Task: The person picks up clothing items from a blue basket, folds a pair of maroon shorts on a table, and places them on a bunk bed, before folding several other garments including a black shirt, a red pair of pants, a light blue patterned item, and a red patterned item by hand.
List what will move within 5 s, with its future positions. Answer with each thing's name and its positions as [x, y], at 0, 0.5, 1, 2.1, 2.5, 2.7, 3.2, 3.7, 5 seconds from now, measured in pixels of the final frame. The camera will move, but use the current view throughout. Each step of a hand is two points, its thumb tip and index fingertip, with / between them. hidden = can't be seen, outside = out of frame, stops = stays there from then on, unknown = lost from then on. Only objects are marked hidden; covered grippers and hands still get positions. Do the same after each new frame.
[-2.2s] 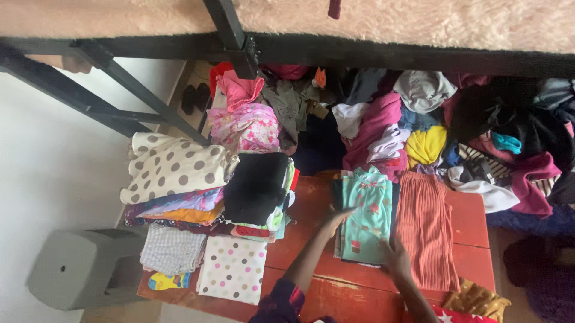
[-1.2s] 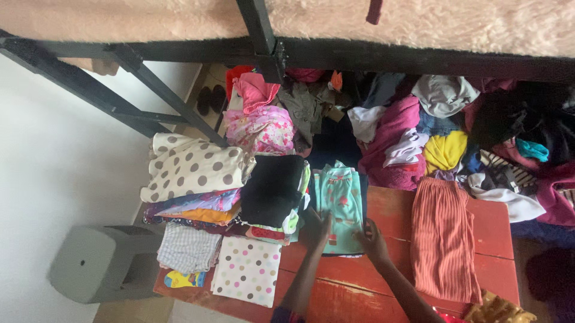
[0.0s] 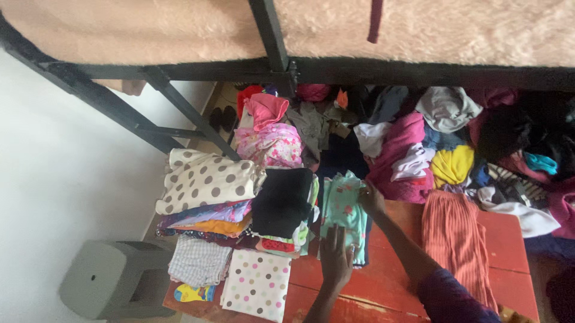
stack of folded clothes with mint patterned top piece: [345, 216] [343, 210] [342, 212] [356, 234] stops
left hand: [350, 248]/[340, 226] [350, 244]/[339, 224] [349, 243]/[339, 223] [362, 251]/[348, 229] outside outside outside [369, 214]/[366, 214] outside
right hand: [360, 192]/[360, 183] [344, 174]/[344, 170] [348, 172]/[347, 168] [369, 203]/[370, 186] [548, 216]/[567, 207] outside outside outside outside

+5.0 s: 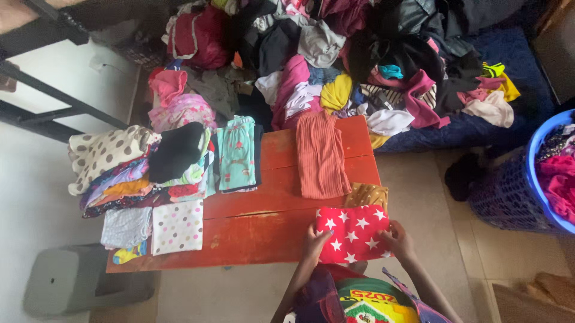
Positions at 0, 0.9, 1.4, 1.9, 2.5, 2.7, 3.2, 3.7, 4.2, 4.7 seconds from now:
red garment with white stars: [353, 233] [327, 229] [313, 223] [311, 223] [311, 228] [312, 228] [304, 224] [349, 231] [327, 224] [313, 222]
left hand: [332, 233]/[326, 226] [310, 229]/[307, 215] [275, 227]/[276, 216] [286, 221]/[264, 209] [268, 226]/[269, 229] [273, 228]/[265, 223] [323, 222]/[324, 212] [329, 224]/[330, 218] [341, 252]/[341, 227] [322, 237]/[320, 231]
right hand: [377, 229]/[381, 221] [340, 245]/[329, 223] [344, 253]/[332, 251] [324, 251]/[318, 231] [289, 238]/[295, 206] [290, 233]/[297, 204] [312, 225]/[314, 209] [395, 250]/[400, 234] [355, 238]/[346, 223] [345, 238]/[342, 220]

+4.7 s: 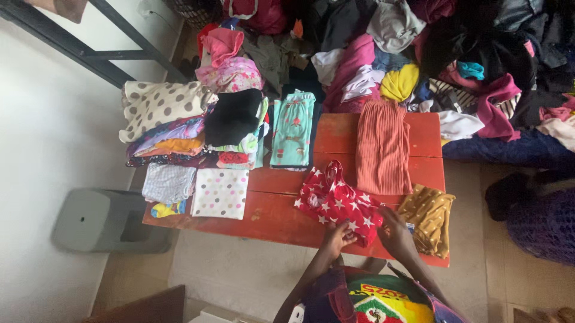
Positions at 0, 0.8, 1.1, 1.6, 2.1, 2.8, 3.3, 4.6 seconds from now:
red garment with white stars: [341, 205] [334, 207] [357, 205] [359, 214] [366, 224] [361, 215] [337, 156] [287, 119]
left hand: [350, 221]/[348, 215] [352, 248]/[363, 245] [360, 248]/[376, 231] [349, 220]/[349, 204] [353, 234]/[354, 212] [350, 221]/[354, 203] [321, 183]/[319, 170] [278, 148]/[269, 146]
right hand: [378, 227]/[378, 208] [352, 213]/[356, 209] [369, 210]/[370, 202] [386, 241]/[381, 232] [386, 209]/[372, 209] [371, 207]/[368, 198] [345, 144]/[344, 142] [294, 94]/[295, 90]

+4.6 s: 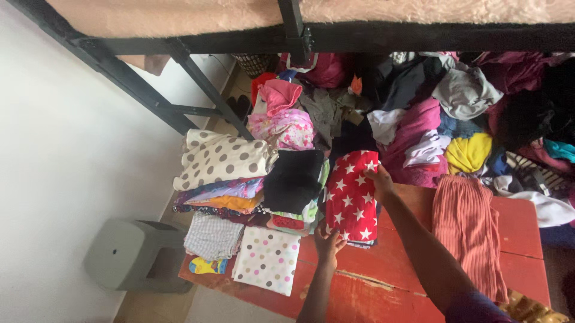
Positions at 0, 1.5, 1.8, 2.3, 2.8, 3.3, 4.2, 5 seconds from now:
coral ribbed pants: [467, 236] [435, 226] [415, 225] [416, 222] [434, 223] stops
mustard dotted garment: [532, 310] [532, 310] [532, 310] [532, 310] outside outside outside [555, 314]
left hand: [338, 228]/[325, 220] [410, 256]/[402, 250] [387, 255]/[380, 252] [406, 261]/[406, 264] [530, 298]/[533, 294] outside [558, 284]/[554, 272] [567, 276]/[561, 269]
right hand: [366, 169]/[366, 164] [450, 218]/[458, 196] [425, 220]/[429, 194] [457, 247]/[462, 226] [547, 316]/[552, 296] outside outside outside

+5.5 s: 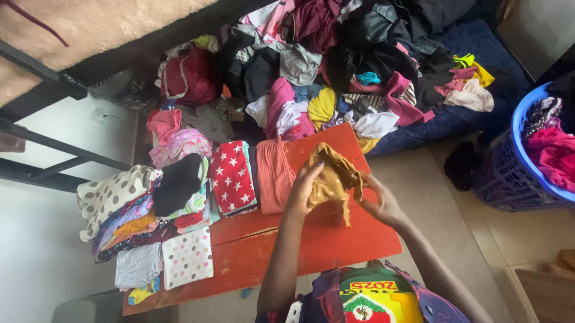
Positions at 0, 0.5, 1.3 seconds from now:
mustard dotted garment: [333, 179] [335, 171] [316, 207]
left hand: [321, 163]/[327, 153] [303, 189]/[293, 166] [309, 219]/[311, 207]
right hand: [360, 199]/[356, 174] [341, 181]/[339, 162] [333, 206]/[337, 173]

